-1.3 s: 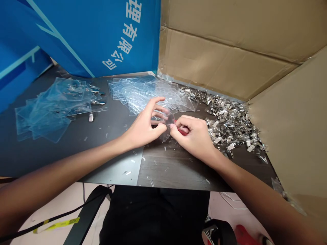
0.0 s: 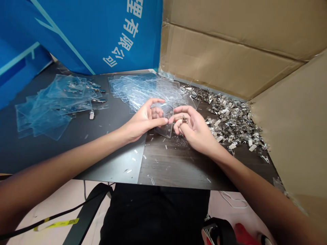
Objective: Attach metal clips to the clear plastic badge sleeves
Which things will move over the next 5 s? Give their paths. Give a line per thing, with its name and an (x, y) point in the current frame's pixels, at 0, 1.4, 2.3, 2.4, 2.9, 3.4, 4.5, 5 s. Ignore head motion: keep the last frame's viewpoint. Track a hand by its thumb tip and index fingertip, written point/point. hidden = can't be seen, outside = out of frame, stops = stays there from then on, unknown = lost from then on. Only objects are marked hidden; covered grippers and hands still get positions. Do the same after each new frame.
clear plastic badge sleeve: (161, 120) (163, 119) (162, 119) (160, 118) (155, 110) (152, 114) (128, 80) hidden
metal badge clip: (183, 120) (177, 120) (172, 122) (170, 121) (175, 118) (172, 119) (146, 82) hidden
left hand: (170, 124)/(165, 103) (171, 122)/(166, 103) (171, 121)/(168, 112) (170, 119)/(170, 116) (169, 114)/(171, 114) (169, 121)/(166, 118) (144, 87)/(137, 79) unknown
right hand: (177, 126)/(175, 113) (172, 119)/(173, 122) (167, 124)/(169, 124) (167, 124)/(168, 122) (169, 122)/(171, 116) (165, 126)/(171, 117) (200, 121)/(200, 121) (208, 132)/(206, 131)

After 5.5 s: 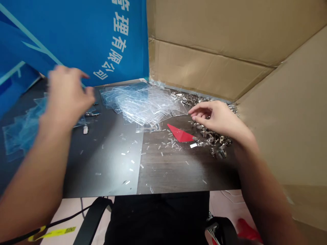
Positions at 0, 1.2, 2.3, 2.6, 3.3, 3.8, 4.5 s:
clear plastic badge sleeve: hidden (157, 114) (164, 122) (167, 122) (158, 127) (159, 122) (161, 125)
metal badge clip: (197, 114) hidden hidden (186, 121) hidden hidden hidden
right hand: (192, 119)/(189, 118) (173, 121)/(168, 121) (169, 126)/(167, 128) (171, 125)/(175, 114) (166, 134)/(171, 140) (166, 132)/(177, 142) (166, 133)/(178, 142)

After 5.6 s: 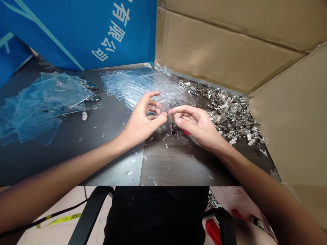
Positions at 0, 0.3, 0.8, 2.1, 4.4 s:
clear plastic badge sleeve: (162, 118) (160, 118) (161, 119) (162, 118) (74, 103)
metal badge clip: (179, 120) (180, 120) (176, 118) (180, 118) (81, 98)
left hand: (167, 117)/(163, 96) (166, 116)/(161, 96) (169, 118)/(164, 98) (176, 119)/(169, 99) unknown
right hand: (172, 121)/(169, 117) (174, 120)/(170, 109) (173, 119)/(172, 115) (170, 127)/(171, 114) (220, 106)/(216, 103)

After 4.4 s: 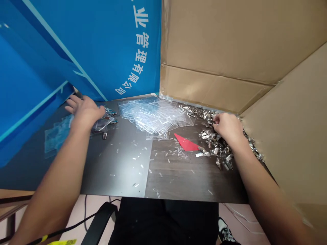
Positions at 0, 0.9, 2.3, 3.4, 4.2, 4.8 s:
clear plastic badge sleeve: hidden hidden (152, 121) (170, 126) (165, 140) (173, 133)
metal badge clip: hidden hidden (228, 110) (188, 135) (184, 138) (185, 139)
right hand: (216, 125)/(213, 122) (219, 126)/(213, 121) (230, 112)/(222, 106) (182, 124)/(182, 125) (172, 139)/(178, 144) (175, 138)/(179, 148)

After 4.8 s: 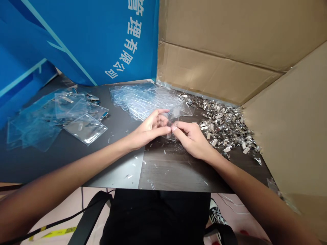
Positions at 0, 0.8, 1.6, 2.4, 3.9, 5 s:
clear plastic badge sleeve: (169, 122) (166, 126) (163, 126) (164, 126) (163, 115) (77, 75)
metal badge clip: (183, 129) (185, 132) (176, 126) (173, 126) (178, 128) hidden
left hand: (172, 130)/(171, 112) (169, 131)/(164, 100) (170, 124)/(166, 110) (172, 127)/(166, 110) (171, 129)/(163, 98) (115, 90)/(96, 76)
right hand: (171, 128)/(175, 139) (175, 131)/(187, 138) (173, 124)/(167, 128) (169, 131)/(172, 126) (171, 130)/(172, 127) (203, 109)/(201, 110)

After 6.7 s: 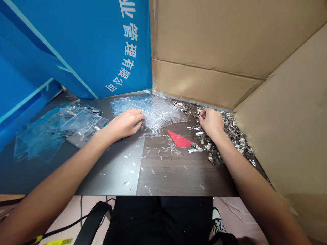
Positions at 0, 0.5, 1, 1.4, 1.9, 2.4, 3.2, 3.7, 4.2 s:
clear plastic badge sleeve: (150, 120) (146, 113) (151, 115) (156, 122) (161, 126) (164, 138) (159, 140) (160, 142) (157, 135)
metal badge clip: (201, 116) (207, 108) (196, 108) (179, 117) (183, 123) (178, 138) (177, 141) (176, 147) (175, 131)
left hand: (141, 121)/(143, 124) (134, 106)/(138, 108) (149, 118)/(142, 109) (156, 126)/(156, 120) (157, 128)/(157, 123) (160, 137)/(175, 121) (165, 139)/(163, 135) (162, 142)/(161, 133) (160, 136)/(158, 121)
right hand: (202, 117)/(199, 116) (207, 109)/(202, 106) (191, 105)/(193, 114) (175, 118)/(181, 122) (180, 123)/(179, 126) (166, 135)/(171, 142) (165, 138)/(173, 148) (166, 141)/(173, 153) (171, 137)/(168, 129)

